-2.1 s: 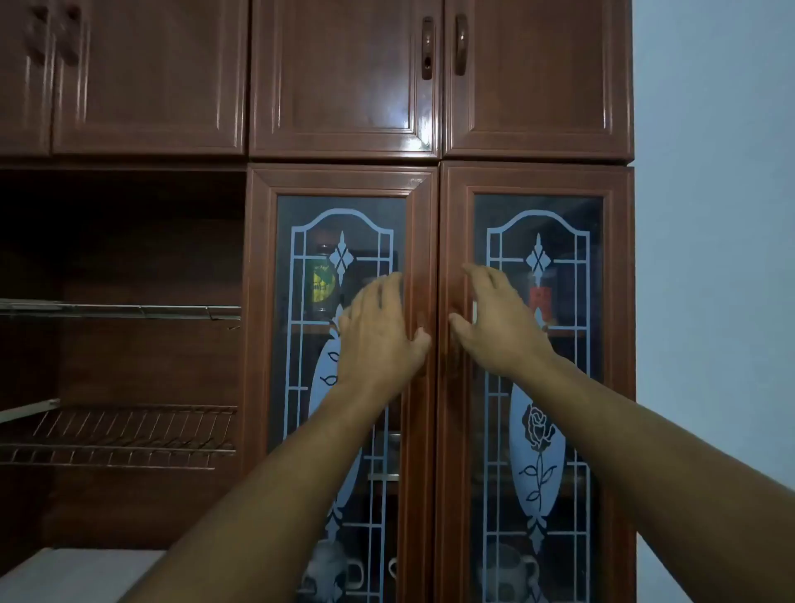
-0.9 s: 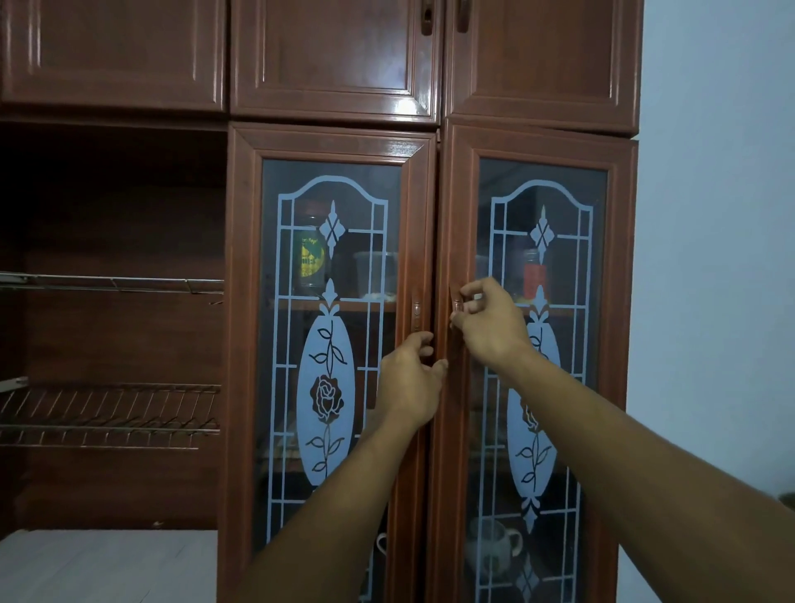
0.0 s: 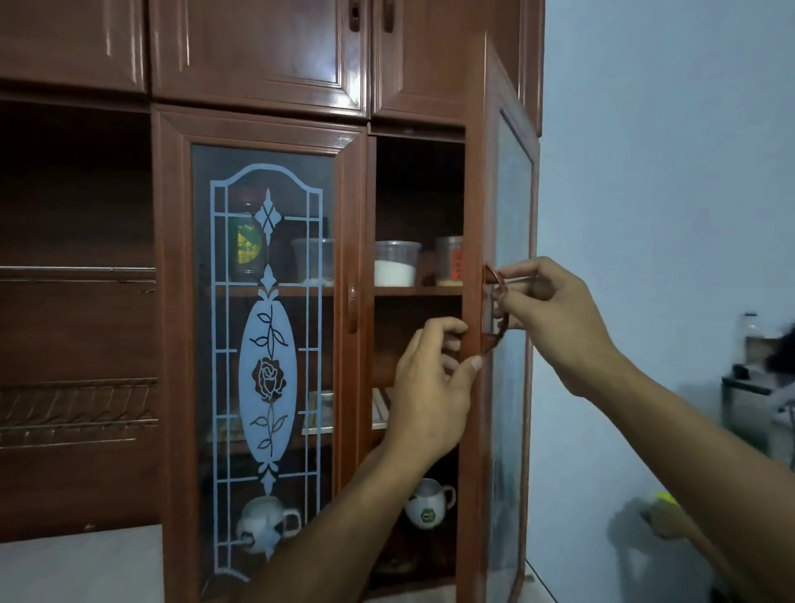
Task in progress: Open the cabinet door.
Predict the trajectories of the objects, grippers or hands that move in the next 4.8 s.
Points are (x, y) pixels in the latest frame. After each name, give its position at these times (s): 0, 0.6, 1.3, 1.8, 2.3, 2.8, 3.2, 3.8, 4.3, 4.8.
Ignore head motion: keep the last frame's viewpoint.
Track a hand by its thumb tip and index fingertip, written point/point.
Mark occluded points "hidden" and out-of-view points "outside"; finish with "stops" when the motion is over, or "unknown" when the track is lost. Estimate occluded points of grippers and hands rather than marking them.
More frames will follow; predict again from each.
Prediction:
wooden cabinet door with rose-patterned glass: (507, 383) (563, 378) (597, 385) (611, 388) (611, 385) (556, 354) stops
left hand: (478, 356)/(470, 324) (607, 361)/(607, 328) (720, 363)/(706, 283) (743, 371)/(743, 288) (726, 367)/(736, 293) (498, 330)/(511, 276) (372, 313)/(361, 269) (359, 302)/(344, 290) (361, 300)/(357, 297) (359, 306)/(351, 309)
right hand: (500, 293)/(497, 277) (625, 292)/(607, 278) (723, 295)/(711, 272) (744, 294)/(736, 271) (767, 293)/(764, 261) (586, 310)/(578, 285) (452, 314)/(452, 295) (369, 322)/(378, 309) (368, 327)/(367, 315) (368, 330)/(367, 320)

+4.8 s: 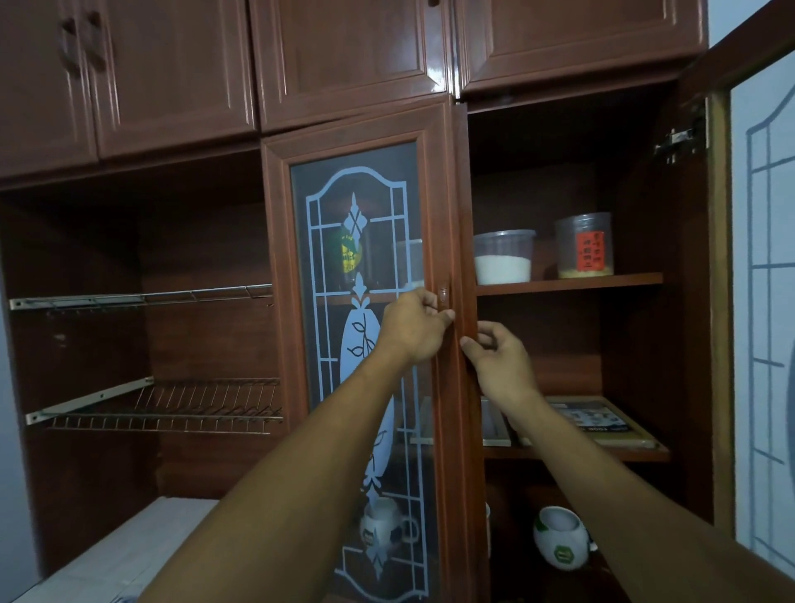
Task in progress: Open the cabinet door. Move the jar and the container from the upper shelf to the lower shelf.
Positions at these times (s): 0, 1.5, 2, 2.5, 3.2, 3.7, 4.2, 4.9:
wooden cabinet door with rose-patterned glass: (369, 388) (300, 386) (235, 397) (218, 398) (199, 269) stops
left hand: (451, 310)/(441, 314) (242, 349)/(244, 349) (114, 361)/(138, 349) (51, 356)/(78, 339) outside/(18, 311) (186, 402)/(182, 327) (353, 407)/(332, 328) (355, 338)/(345, 275)
right hand: (465, 336)/(463, 325) (278, 402)/(290, 376) (102, 418)/(149, 386) (5, 413)/(67, 383) (27, 424)/(77, 375) (223, 415)/(240, 347) (395, 406)/(400, 331) (385, 342)/(394, 277)

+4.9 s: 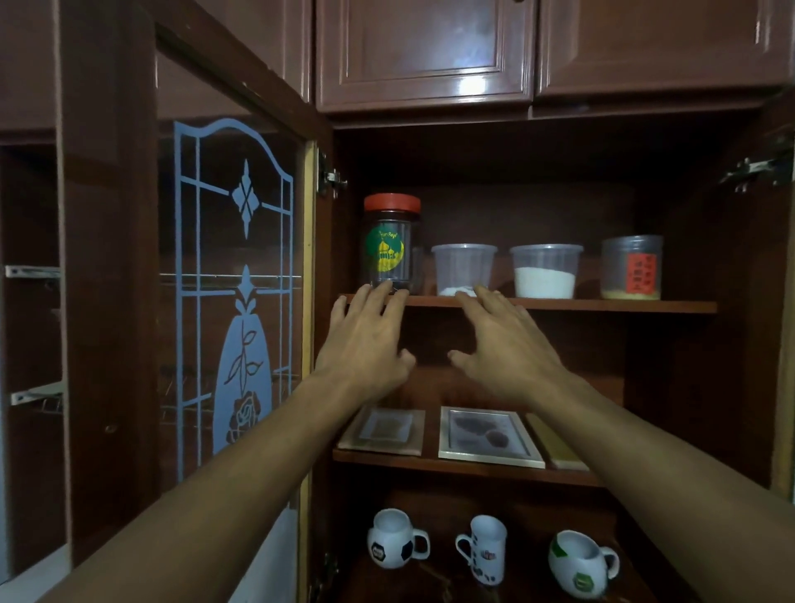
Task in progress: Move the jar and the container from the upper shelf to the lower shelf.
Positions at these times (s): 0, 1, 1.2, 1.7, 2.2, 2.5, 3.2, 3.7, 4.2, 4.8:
clear jar with red lid: (391, 245) (391, 245) (391, 245) (398, 247) (396, 248) (395, 247) (395, 247) (399, 236) (402, 233) (395, 217)
nearly empty clear plastic container: (463, 270) (463, 270) (463, 270) (463, 270) (454, 271) (451, 271) (449, 270) (454, 260) (461, 260) (473, 249)
left hand: (411, 344)/(404, 275) (424, 242)/(413, 198) (424, 228)/(414, 185) (424, 200)/(384, 183) (422, 203)/(371, 191) (420, 205)/(373, 194) (418, 204)/(371, 194) (422, 191)/(373, 178) (426, 183)/(372, 172) (427, 153)/(366, 145)
right hand: (444, 351)/(456, 283) (439, 265)/(454, 219) (436, 258)/(454, 217) (431, 259)/(460, 242) (424, 256)/(455, 253) (425, 258)/(458, 248) (431, 255)/(460, 262) (435, 245)/(465, 253) (440, 242)/(467, 243) (450, 228)/(486, 231)

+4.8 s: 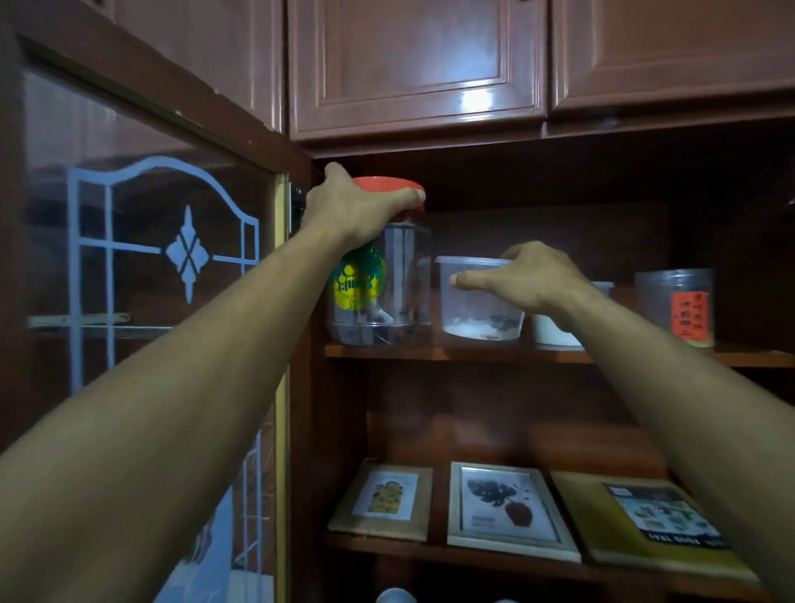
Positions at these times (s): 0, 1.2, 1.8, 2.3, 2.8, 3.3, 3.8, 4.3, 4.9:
clear jar with red lid: (380, 265) (371, 435) outside hidden hidden hidden hidden hidden outside
nearly empty clear plastic container: (481, 298) (632, 558) outside hidden hidden hidden hidden hidden hidden
left hand: (418, 184)/(347, 175) (427, 315)/(326, 291) (305, 540)/(217, 428) unknown
right hand: (451, 273)/(496, 271) (538, 460)/(601, 425) outside/(585, 522) unknown

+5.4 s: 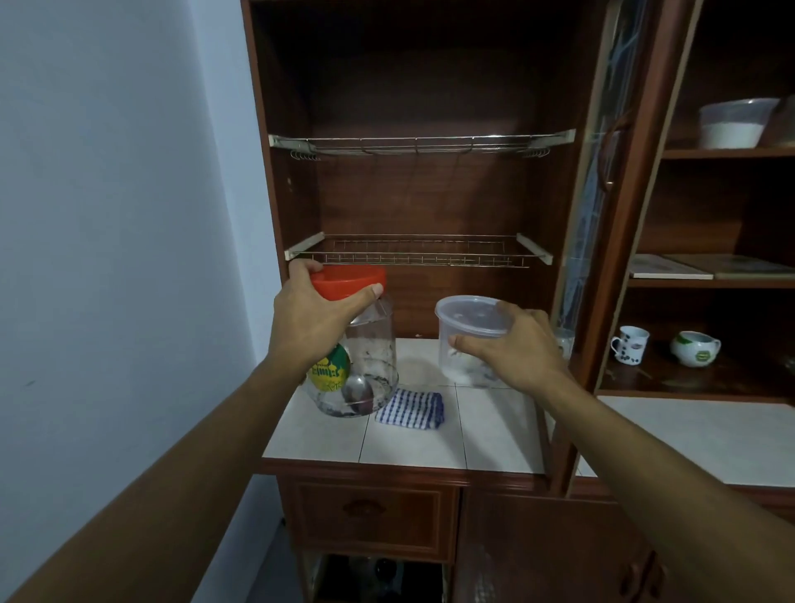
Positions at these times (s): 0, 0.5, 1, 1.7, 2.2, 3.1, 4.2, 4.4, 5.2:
clear jar with red lid: (353, 342) (343, 338) (337, 335) (346, 331) (352, 330) stops
nearly empty clear plastic container: (475, 341) (439, 336) (416, 337) (412, 332) (411, 335) stops
left hand: (377, 282)/(320, 257) (358, 290)/(318, 271) (351, 302)/(316, 280) (357, 302)/(329, 288) (361, 306)/(337, 291) (367, 309)/(340, 296) (371, 310)/(345, 293) (368, 309)/(346, 291) (400, 340)/(395, 308)
right hand: (456, 337)/(488, 302) (412, 331)/(447, 308) (394, 332)/(427, 310) (394, 327)/(421, 310) (394, 331)/(421, 316) (391, 334)/(418, 321) (390, 335)/(420, 322) (395, 330)/(422, 317) (417, 340)/(440, 312)

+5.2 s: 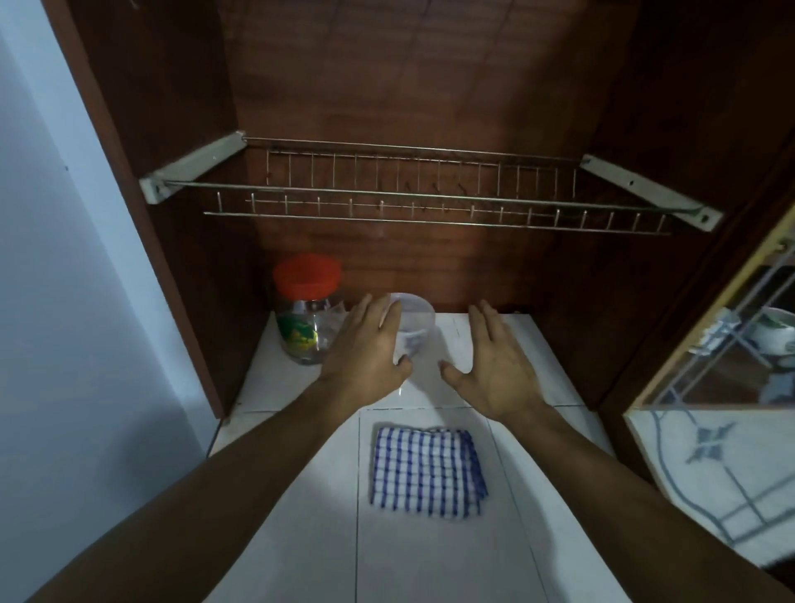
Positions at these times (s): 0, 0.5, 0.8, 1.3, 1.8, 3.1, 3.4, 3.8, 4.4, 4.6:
left hand: (406, 355)/(395, 295) (422, 398)/(412, 329) (414, 419)/(407, 347) (430, 490)/(424, 399) outside/(498, 570) outside outside outside outside outside
right hand: (440, 358)/(476, 302) (456, 400)/(489, 332) (465, 427)/(503, 353) (503, 509)/(548, 413) outside/(674, 578) unknown

